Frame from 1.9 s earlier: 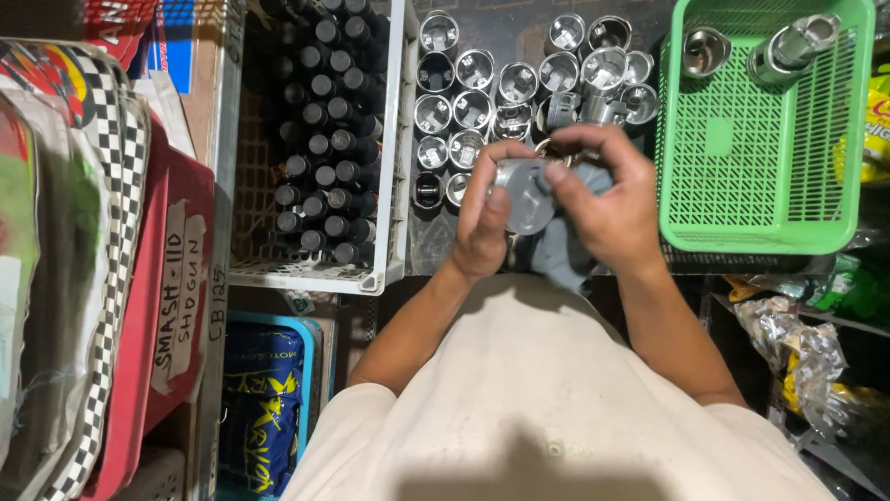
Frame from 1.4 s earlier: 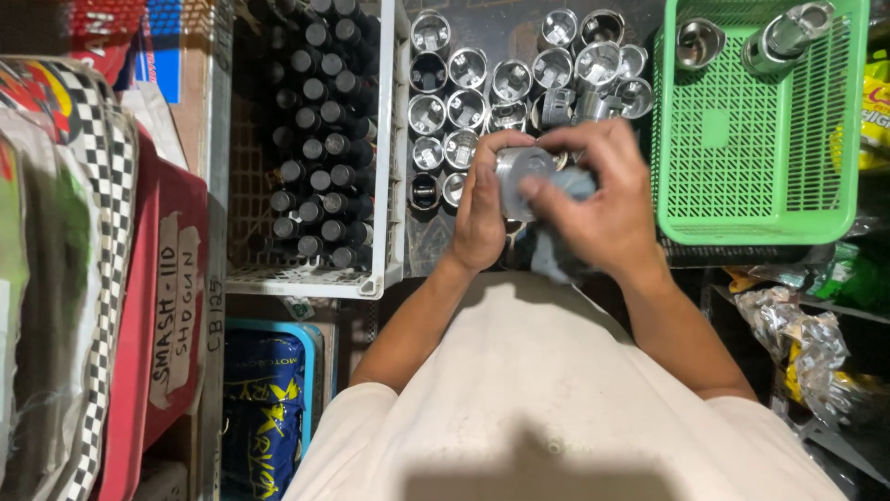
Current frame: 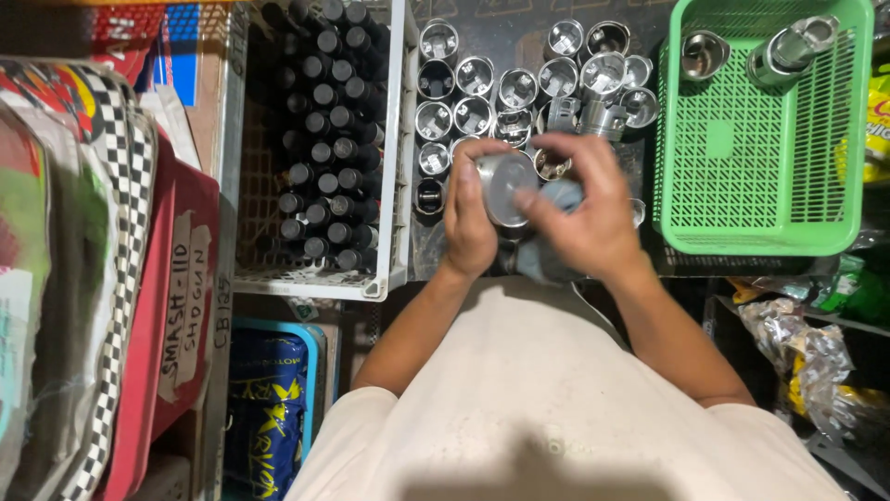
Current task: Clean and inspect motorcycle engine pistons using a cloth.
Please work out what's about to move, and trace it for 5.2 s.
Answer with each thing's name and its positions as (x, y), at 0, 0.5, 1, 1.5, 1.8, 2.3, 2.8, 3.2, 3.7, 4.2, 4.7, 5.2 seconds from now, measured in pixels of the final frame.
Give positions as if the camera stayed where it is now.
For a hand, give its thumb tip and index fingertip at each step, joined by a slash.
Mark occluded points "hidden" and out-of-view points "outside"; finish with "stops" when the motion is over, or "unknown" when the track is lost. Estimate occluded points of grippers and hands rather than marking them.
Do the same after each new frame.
silver engine piston: (506, 188) (505, 189) (504, 192) (504, 182) (507, 185) (512, 193) (523, 189) (516, 182) (521, 191) (524, 197) (540, 205) (543, 199)
gray cloth: (548, 239) (542, 247) (542, 252) (542, 252) (559, 235) (553, 240) (548, 246) (548, 263) (555, 240) (552, 250) (561, 248) (561, 239)
left hand: (472, 165)/(516, 146) (475, 165)/(518, 147) (466, 162)/(517, 145) (455, 148)/(501, 136) (456, 152)/(506, 140) (473, 161)/(524, 151) (505, 171)/(543, 155) (505, 183)/(513, 143) (521, 207)/(523, 160) (527, 215)/(530, 166) (532, 227)/(550, 163) (537, 225)/(554, 168)
right hand: (511, 193)/(534, 139) (505, 193)/(524, 147) (521, 200)/(524, 168) (538, 209)/(532, 195) (545, 204)/(555, 192) (533, 195)/(534, 188) (523, 205)/(520, 194) (525, 229)/(531, 215) (540, 221)/(548, 156) (533, 230)/(530, 151) (543, 239)/(541, 172) (548, 225)/(545, 162)

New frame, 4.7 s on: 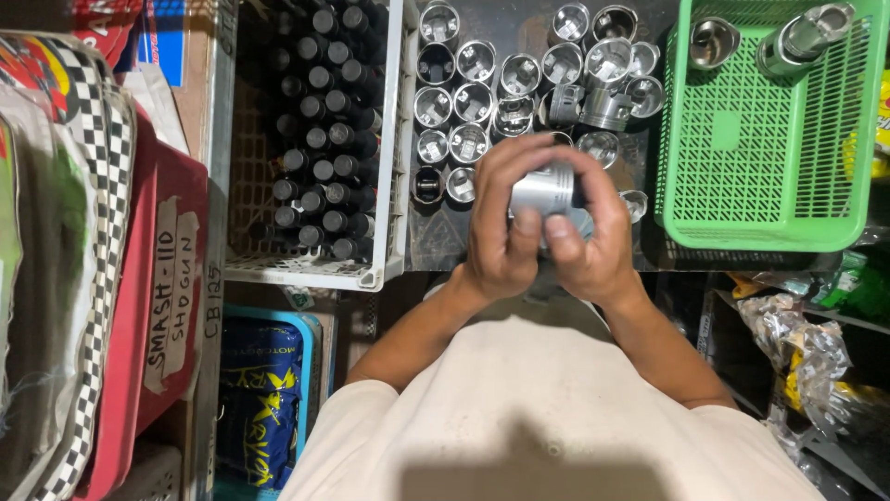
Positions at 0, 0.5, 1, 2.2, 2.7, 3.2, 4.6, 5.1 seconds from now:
silver engine piston: (542, 192) (546, 186) (553, 188) (529, 197) (533, 171) (521, 179) (519, 204) (530, 197)
gray cloth: (563, 237) (563, 227) (561, 242) (545, 226) (550, 221) (552, 243) (541, 247) (533, 256)
left hand: (534, 214)/(554, 148) (540, 213)/(558, 154) (553, 209)/(566, 159) (548, 212)/(559, 193) (520, 179)/(535, 124) (519, 180)/(527, 131) (541, 210)/(540, 187) (516, 175)/(522, 132)
right hand: (545, 227)/(543, 158) (550, 213)/(548, 148) (559, 220)/(554, 154) (561, 199)/(525, 163) (511, 219)/(549, 135) (538, 202)/(555, 136) (565, 176)/(538, 160) (587, 172)/(568, 165)

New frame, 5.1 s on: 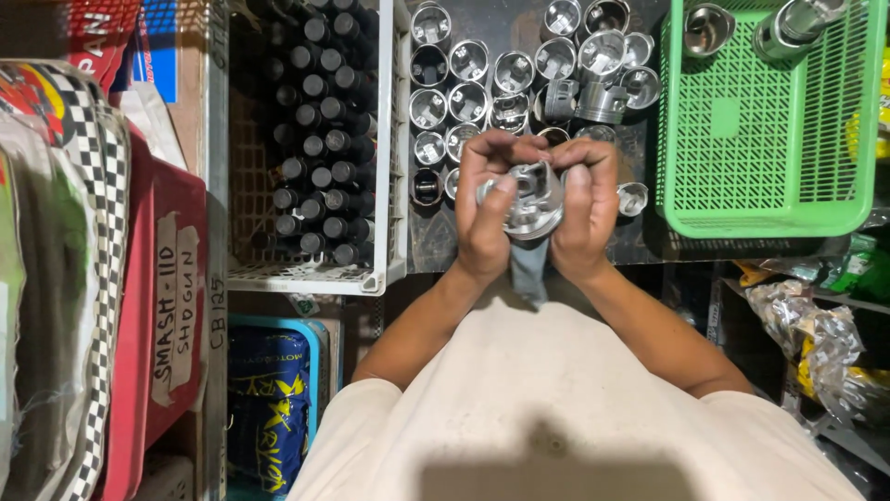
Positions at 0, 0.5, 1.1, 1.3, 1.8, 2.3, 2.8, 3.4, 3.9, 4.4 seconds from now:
silver engine piston: (524, 199) (532, 181) (553, 173) (580, 164) (624, 171) (585, 163) (519, 163) (581, 190) (535, 201) (495, 218)
gray cloth: (530, 257) (544, 234) (578, 207) (607, 205) (655, 209) (608, 207) (533, 231) (593, 253) (575, 263) (543, 270)
left hand: (508, 178)/(513, 134) (542, 188)/(528, 130) (591, 196)/(559, 135) (614, 179)/(562, 114) (666, 185)/(576, 129) (628, 187)/(569, 116) (514, 193)/(488, 115) (577, 220)/(559, 139) (529, 231)/(513, 152) (511, 256)/(493, 175)
right hand: (580, 171)/(561, 165) (572, 154)/(553, 155) (605, 159)/(586, 131) (625, 171)/(606, 139) (673, 167)/(658, 147) (625, 181)/(621, 143) (557, 185)/(555, 147) (613, 206)/(610, 162) (583, 233)/(564, 209) (537, 220)/(546, 213)

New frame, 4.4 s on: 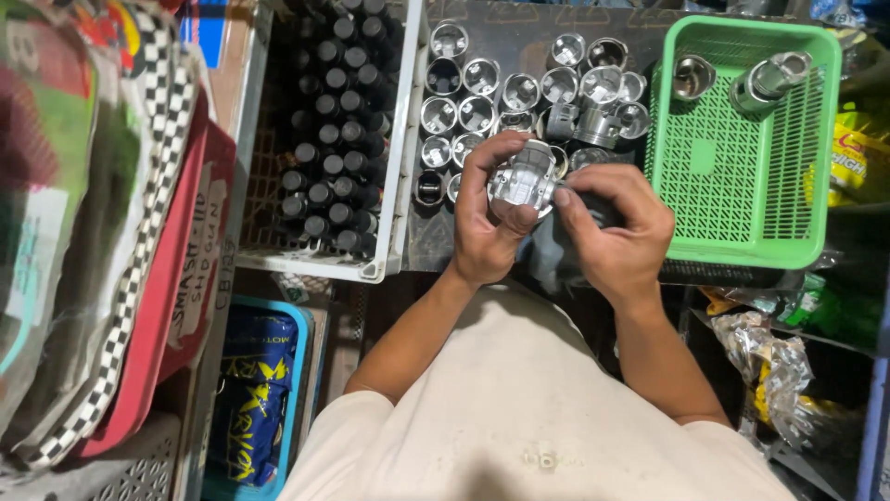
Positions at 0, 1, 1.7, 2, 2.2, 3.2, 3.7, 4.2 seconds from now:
silver engine piston: (523, 181) (562, 190) (537, 178) (539, 174) (545, 167) (538, 156) (559, 153) (548, 170)
gray cloth: (559, 242) (616, 236) (561, 220) (568, 217) (583, 223) (601, 231) (571, 236) (560, 219)
left hand: (537, 215)/(523, 142) (605, 230)/(553, 171) (555, 208)/(529, 128) (557, 203)/(536, 127) (543, 181)/(548, 118) (546, 137)/(563, 133) (567, 133)/(590, 127) (566, 155)/(580, 154)
right hand: (559, 193)/(567, 186) (643, 190)/(634, 173) (561, 213)/(545, 181) (564, 210)/(551, 183) (605, 195)/(597, 170) (596, 217)/(592, 192) (583, 184)/(582, 169) (559, 227)/(553, 212)

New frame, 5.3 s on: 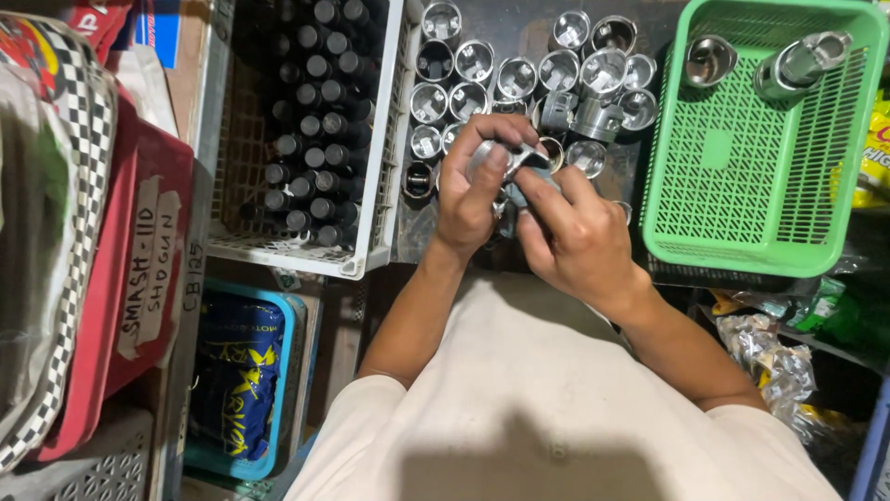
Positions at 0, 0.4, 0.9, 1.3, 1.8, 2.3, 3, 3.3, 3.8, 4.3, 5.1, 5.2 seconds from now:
silver engine piston: (499, 167) (493, 169) (490, 162) (496, 171) (493, 182) (532, 162) (530, 161) (520, 160) (524, 150) (505, 158) (502, 171) (502, 171)
gray cloth: (526, 192) (538, 202) (527, 248) (521, 231) (520, 223) (533, 204) (549, 223) (537, 223) (544, 221) (549, 218) (541, 226) (552, 231)
left hand: (496, 150)/(517, 139) (489, 152)/(513, 123) (480, 148)/(513, 128) (440, 180)/(511, 147) (448, 182)/(511, 152) (519, 139)/(547, 125) (507, 171)/(533, 119) (501, 151)/(542, 130) (498, 127)/(549, 117) (466, 127)/(523, 117) (461, 128)/(537, 134) (461, 129)/(536, 134)
right hand: (524, 206)/(510, 173) (552, 207)/(543, 165) (543, 228)/(513, 214) (495, 246)/(502, 221) (497, 234)/(495, 231) (536, 218)/(523, 194) (556, 201)/(543, 172) (530, 224)/(515, 182) (539, 218)/(522, 173) (565, 228)/(536, 197) (550, 205)/(533, 194) (579, 195)/(553, 195)

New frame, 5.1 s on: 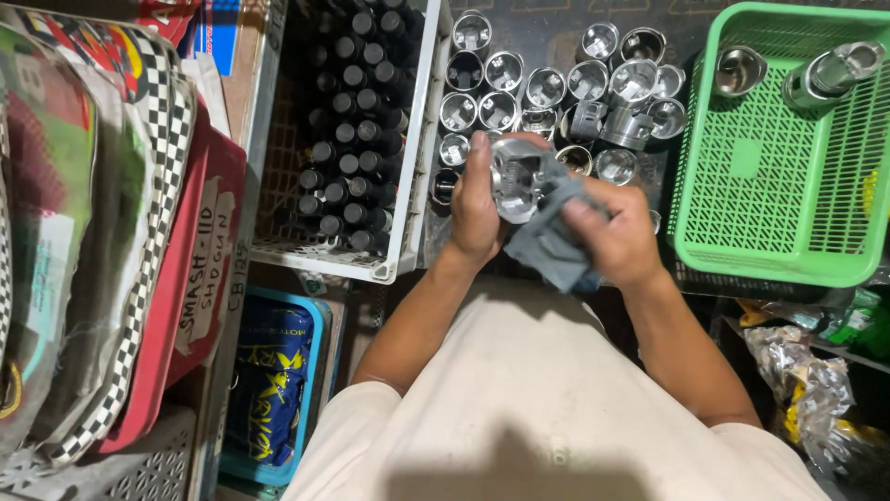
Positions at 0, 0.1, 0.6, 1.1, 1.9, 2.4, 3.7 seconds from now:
silver engine piston: (520, 178) (520, 178) (514, 179) (516, 180) (538, 171) (536, 162) (541, 180)
gray cloth: (558, 234) (568, 239) (578, 213) (549, 240) (559, 249) (558, 249) (584, 204)
left hand: (481, 136)/(555, 142) (481, 136)/(555, 143) (479, 128)/(547, 144) (468, 138)/(536, 141) (502, 150)/(544, 132) (517, 160)/(543, 122) (568, 215)/(527, 114)
right hand: (567, 213)/(550, 202) (596, 203)/(570, 203) (591, 194)/(591, 163) (543, 228)/(546, 184) (569, 216)/(551, 182) (574, 233)/(558, 205) (563, 207)/(572, 154)

